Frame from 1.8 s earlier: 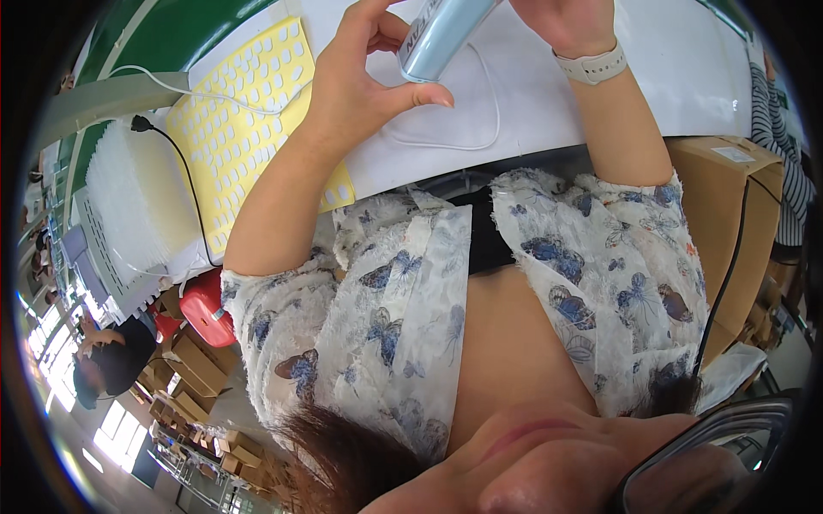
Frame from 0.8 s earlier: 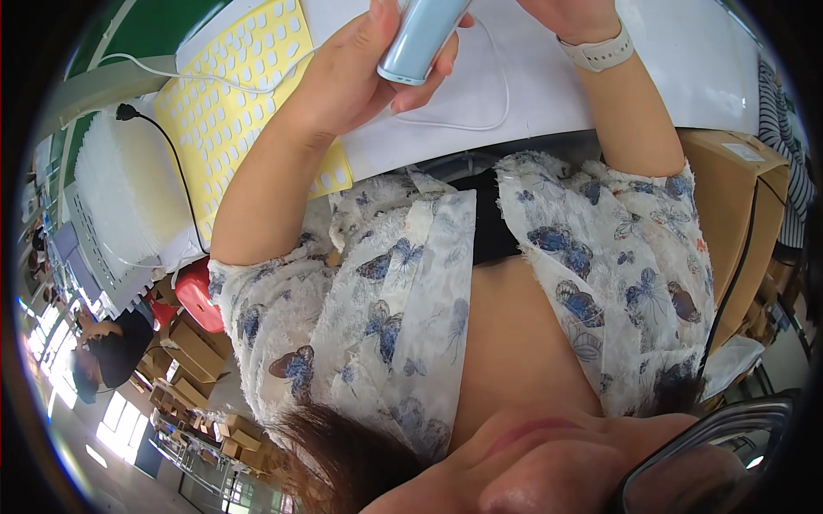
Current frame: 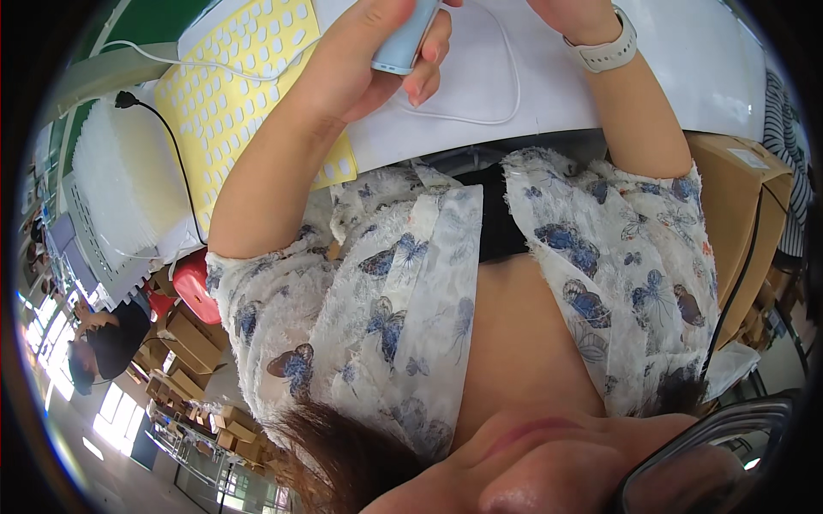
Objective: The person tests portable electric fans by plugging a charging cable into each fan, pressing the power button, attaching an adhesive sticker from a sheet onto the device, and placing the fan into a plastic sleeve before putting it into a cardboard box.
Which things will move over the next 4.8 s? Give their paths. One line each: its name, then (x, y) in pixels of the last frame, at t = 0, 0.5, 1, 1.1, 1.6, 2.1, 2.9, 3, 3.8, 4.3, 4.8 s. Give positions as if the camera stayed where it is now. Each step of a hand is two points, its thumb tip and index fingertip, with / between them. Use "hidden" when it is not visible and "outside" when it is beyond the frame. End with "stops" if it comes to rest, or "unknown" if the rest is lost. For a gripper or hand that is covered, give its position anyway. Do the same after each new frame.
light blue handheld fan: (409, 26) (429, 30) (456, 30) (454, 28) (450, 20) (422, 16) (449, 34) (452, 34) (466, 38) (476, 19) (471, 0)
left hand: outside outside outside outside outside outside outside outside (426, 41)/outside outside (296, 20)/(294, 15)

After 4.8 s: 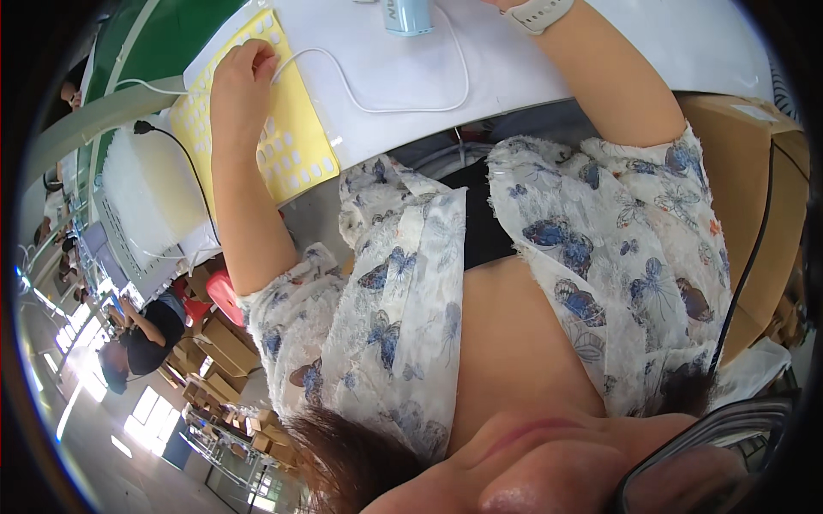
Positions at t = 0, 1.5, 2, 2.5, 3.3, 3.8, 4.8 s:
light blue handheld fan: (408, 12) (376, 40) (377, 41) (368, 47) (376, 61) (391, 57) (382, 56)
small white oval sticker: hidden (396, 60) (398, 61) (389, 68) (416, 88) (428, 86) (391, 78)
left hand: (272, 58)/(269, 54) (381, 71)/(367, 61) (385, 69)/(368, 63) (391, 65)/(332, 30) (421, 102)/(371, 42) (431, 101)/(383, 40) (315, 125)/(292, 81)

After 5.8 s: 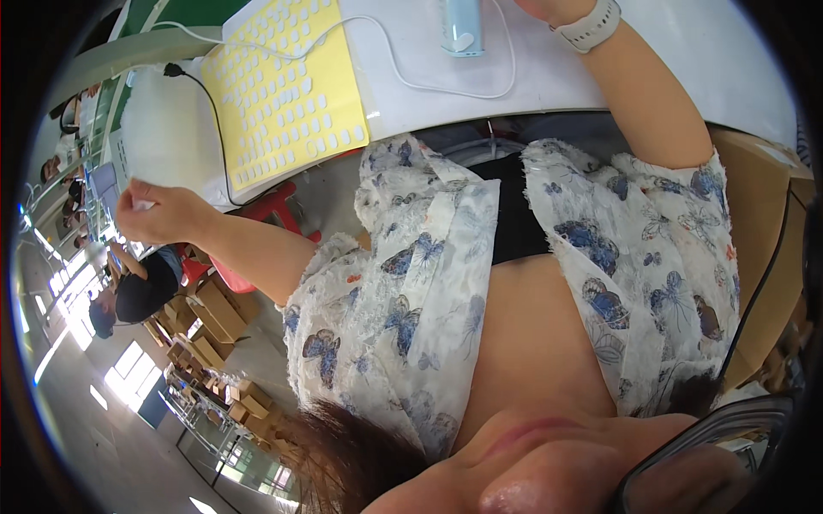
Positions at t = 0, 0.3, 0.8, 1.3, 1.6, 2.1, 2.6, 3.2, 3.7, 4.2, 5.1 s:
light blue handheld fan: (462, 19) (467, 16) (483, 1) (506, 7) (504, 11) outside outside outside outside outside hidden
clear bubble wrap sleeve: (161, 148) (139, 174) (271, 1) outside outside (258, 9) outside outside outside outside outside
small white oval sticker: (463, 42) (469, 41) (492, 20) (512, 28) hidden hidden hidden hidden hidden hidden hidden
left hand: (136, 171)/(128, 195) (107, 176)/(104, 205) outside outside outside outside outside outside outside outside outside

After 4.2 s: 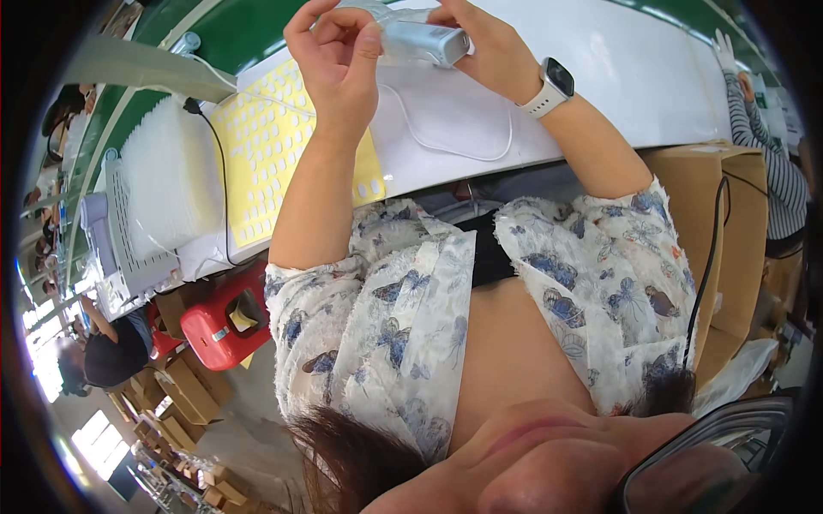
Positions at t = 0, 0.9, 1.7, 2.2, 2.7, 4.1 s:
light blue handheld fan: (409, 37) outside hidden hidden hidden hidden
light blue handheld fan: (185, 45) (185, 45) (185, 45) (185, 45) (276, 33) (401, 90)
clear bubble wrap sleeve: (392, 36) (530, 5) hidden hidden hidden hidden
white charging cable: (435, 148) (435, 148) (435, 148) (435, 148) (449, 186) (425, 210)
left hand: (368, 30)/(321, 5) (368, 39)/(358, 21) (348, 73)/(347, 59) (402, 47)/(403, 18) (332, 23)/(305, 12) (412, 73)/(365, 49)
right hand: (441, 49)/outside outside (766, 229)/(780, 240) (550, 16)/(557, 2) (474, 111)/(494, 98) (429, 122)/(424, 132)

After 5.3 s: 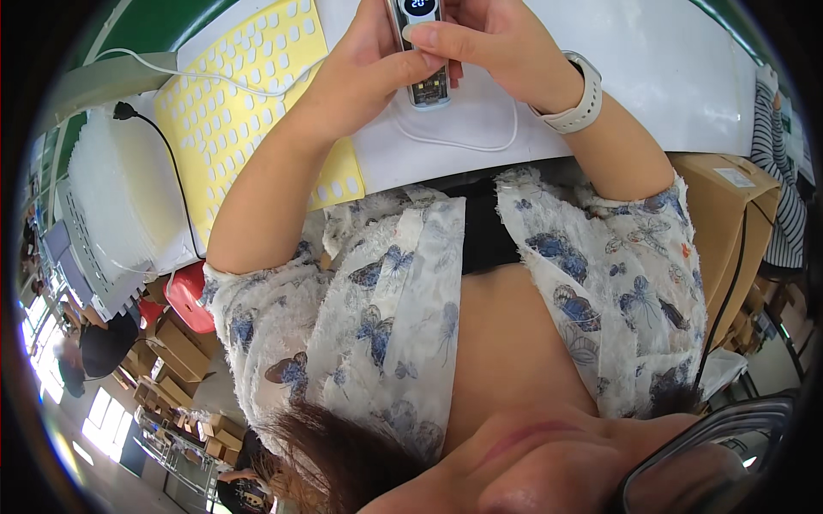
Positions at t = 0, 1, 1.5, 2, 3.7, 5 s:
light blue handheld fan: (422, 39) (423, 38) (436, 37) outside (503, 33) (641, 30)
left hand: (407, 88)/outside (405, 84)/outside (449, 67)/outside (442, 81)/(453, 17) (464, 89)/outside (434, 56)/outside
right hand: (410, 30)/outside (407, 29)/outside (407, 36)/outside outside outside unknown

